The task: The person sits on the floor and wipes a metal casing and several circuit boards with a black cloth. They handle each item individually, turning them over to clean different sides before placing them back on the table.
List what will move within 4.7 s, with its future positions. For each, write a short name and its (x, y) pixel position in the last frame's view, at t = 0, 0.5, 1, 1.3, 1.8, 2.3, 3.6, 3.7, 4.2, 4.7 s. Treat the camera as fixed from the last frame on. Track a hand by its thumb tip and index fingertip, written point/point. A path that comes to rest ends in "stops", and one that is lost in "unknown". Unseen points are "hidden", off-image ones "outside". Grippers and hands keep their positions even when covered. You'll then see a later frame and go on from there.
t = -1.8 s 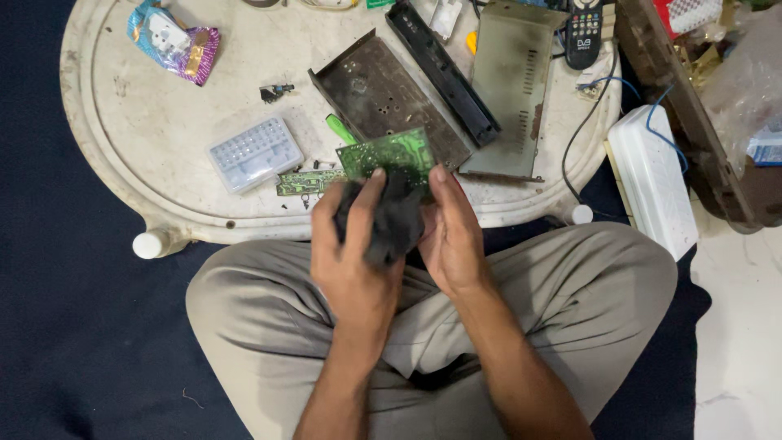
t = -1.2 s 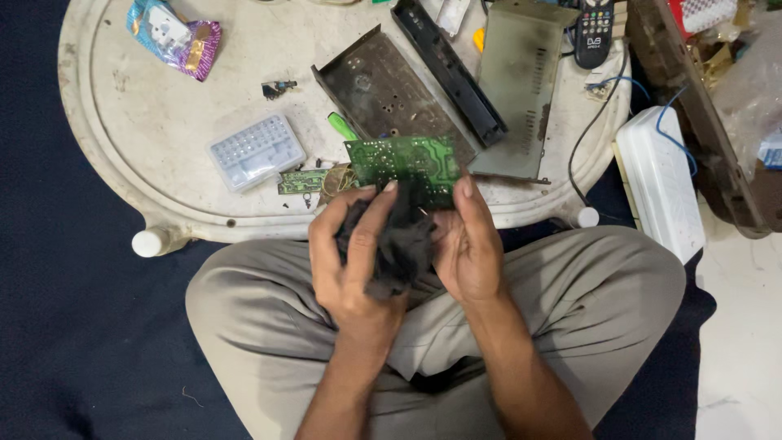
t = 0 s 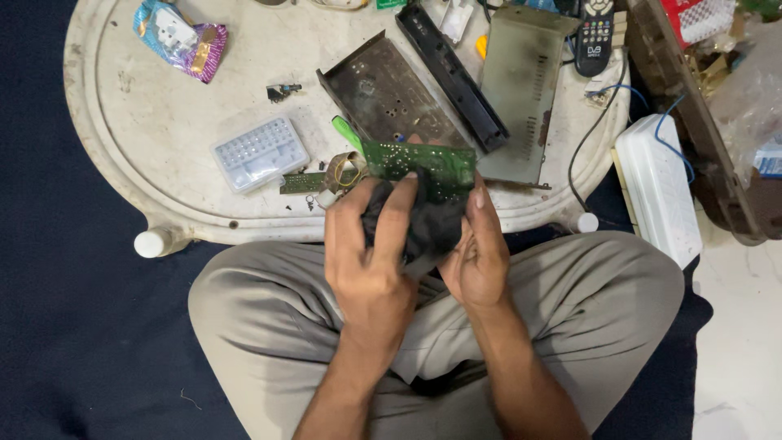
black cloth: (418, 227) (416, 227) (358, 238) (354, 245) (432, 224) (397, 252) (466, 242) (456, 239) (445, 227) (333, 232)
left hand: (399, 232)/(408, 175) (403, 238)/(407, 181) (380, 202)/(362, 191) (374, 207)/(355, 193) (411, 235)/(419, 176) (404, 257)/(382, 197) (460, 249)/(460, 194) (454, 247)/(455, 193) (454, 242)/(456, 190) (357, 234)/(312, 188)
right hand: (480, 187)/(438, 146) (480, 188)/(441, 147) (498, 182)/(447, 161) (497, 184)/(447, 160) (496, 196)/(461, 159) (495, 192)/(455, 164) (474, 229)/(440, 174) (481, 208)/(437, 165) (483, 202)/(457, 157) (501, 179)/(450, 166)

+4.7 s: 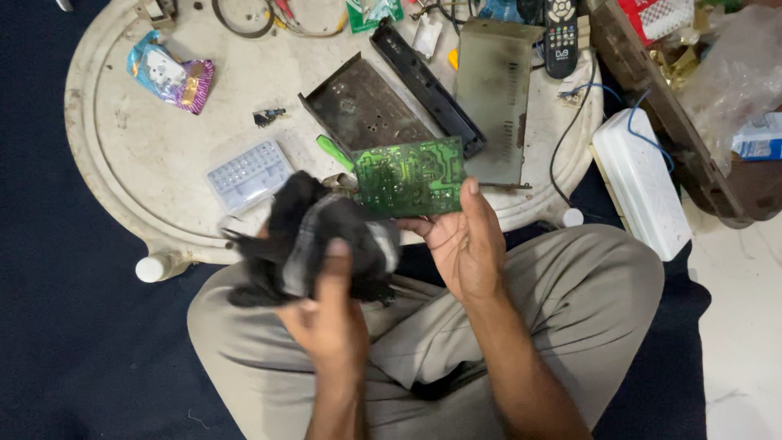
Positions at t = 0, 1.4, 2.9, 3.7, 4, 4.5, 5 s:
black cloth: (313, 244) (393, 221) (337, 266) (286, 200) (342, 249) (425, 238) (401, 234)
green and brown rectangular circuit board: (409, 177) (417, 165) (417, 170) (410, 168) (415, 163) (409, 162) (410, 160)
left hand: (336, 245)/(292, 205) (403, 256)/(379, 190) (352, 246)/(314, 230) (352, 248)/(287, 245) (369, 242)/(307, 228) (427, 252)/(418, 211) (413, 260)/(403, 203)
right hand: (474, 183)/(426, 175) (473, 184)/(447, 159) (471, 182)/(441, 165) (466, 177)/(437, 158) (473, 175)/(440, 157) stops

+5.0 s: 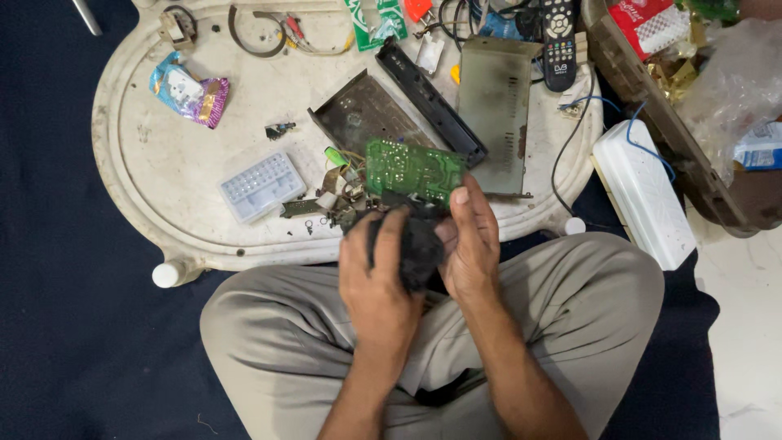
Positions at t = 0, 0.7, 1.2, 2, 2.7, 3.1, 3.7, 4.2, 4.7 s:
black cloth: (406, 242) (344, 251) (370, 255) (383, 274) (256, 285) (339, 270) (373, 272) (375, 291) (328, 254)
green and brown rectangular circuit board: (414, 172) (394, 184) (421, 170) (392, 193) (400, 183) (418, 178) (421, 201) (452, 196) (447, 198)
left hand: (418, 268)/(407, 213) (350, 240)/(349, 234) (388, 237)/(367, 219) (394, 256)/(373, 235) (260, 270)/(230, 258) (354, 252)/(334, 209) (385, 247)/(373, 220) (404, 279)/(351, 255) (355, 254)/(307, 243)
right hand: (464, 192)/(445, 166) (447, 191)/(425, 172) (472, 176)/(446, 170) (450, 197)/(427, 175) (441, 188)/(421, 172) (468, 179)/(442, 163) (462, 218)/(445, 156) (466, 225)/(473, 142) (485, 210)/(452, 146)

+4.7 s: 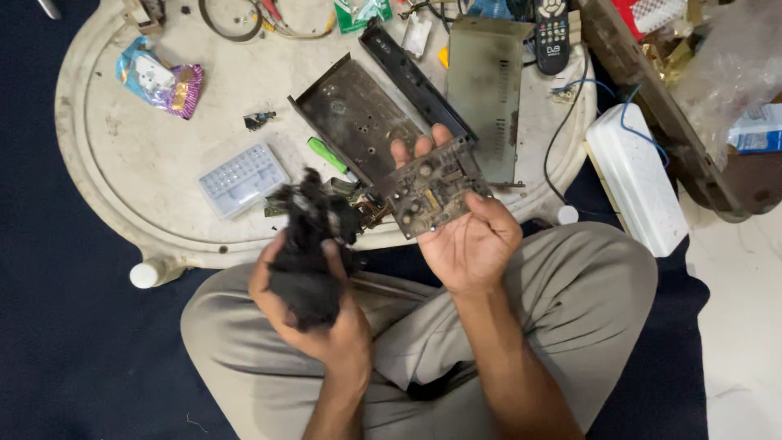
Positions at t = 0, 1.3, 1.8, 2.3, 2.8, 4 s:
black cloth: (310, 251) (417, 253) (415, 249) (281, 272) (452, 251) (451, 238)
left hand: (339, 249)/(287, 241) (423, 274)/(402, 226) (425, 267)/(417, 223) (306, 282)/(288, 254) (468, 274)/(446, 213) (446, 248)/(431, 190)
right hand: (474, 202)/(440, 133) (520, 161)/(476, 152) (513, 162)/(466, 156) (500, 155)/(455, 149) (501, 156)/(452, 146) (490, 162)/(446, 157)

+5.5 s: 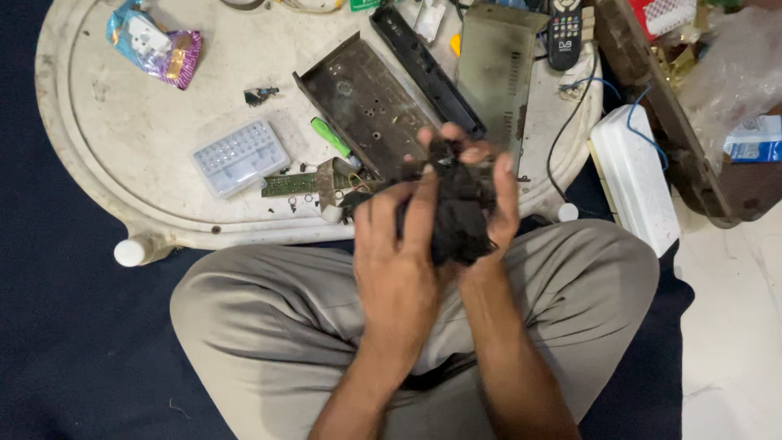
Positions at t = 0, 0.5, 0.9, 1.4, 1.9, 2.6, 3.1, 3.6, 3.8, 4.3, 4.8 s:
black cloth: (450, 214) (452, 216) (462, 221) (426, 231) (399, 245) (435, 237) (375, 244) (451, 253) (436, 231) (442, 304) (419, 238)
green and brown rectangular circuit board: (458, 186) (456, 185) (462, 186) (455, 187) (449, 184) (437, 195) (438, 200) (417, 202) (417, 199) (429, 212) (440, 205)
left hand: (445, 259)/(428, 181) (444, 255)/(431, 175) (447, 235)/(441, 178) (432, 244)/(425, 204) (431, 234)/(401, 210) (427, 240)/(417, 192) (408, 234)/(369, 208) (445, 268)/(446, 213) (427, 250)/(423, 198) (456, 298)/(447, 255) (430, 275)/(408, 220)
right hand: (507, 161)/(466, 162) (500, 159)/(464, 163) (508, 158)/(475, 163) (504, 152)/(469, 159) (511, 150)/(467, 150) (480, 166)/(446, 168) (492, 163)/(442, 166) (462, 177)/(425, 176) (459, 188)/(420, 187) (478, 176)/(437, 175) (491, 178)/(446, 173)

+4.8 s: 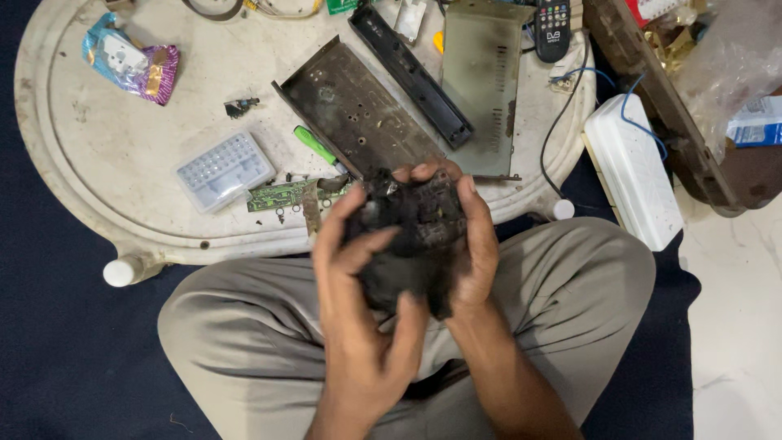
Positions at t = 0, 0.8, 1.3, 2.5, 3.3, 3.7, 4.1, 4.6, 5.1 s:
black cloth: (397, 251) (430, 241) (386, 241) (408, 232) (401, 243) (401, 243) (398, 238) (391, 240) (403, 238)
green and brown rectangular circuit board: (422, 213) (420, 212) (428, 213) (434, 204) (438, 204) (441, 211) (442, 203) (438, 210) (441, 209)
left hand: (411, 288)/(384, 233) (432, 246)/(433, 207) (388, 247)/(385, 213) (441, 245)/(442, 216) (444, 241)/(440, 216) (428, 246)/(413, 228) (449, 255)/(443, 213) (425, 247)/(421, 227) (438, 256)/(443, 221)
right hand: (473, 183)/(427, 179) (471, 190)/(418, 182) (477, 182)/(427, 170) (486, 177)/(438, 165) (495, 179)/(443, 170) (497, 180)/(445, 169) (499, 175)/(447, 164) (490, 176)/(441, 166) (493, 177)/(444, 166)

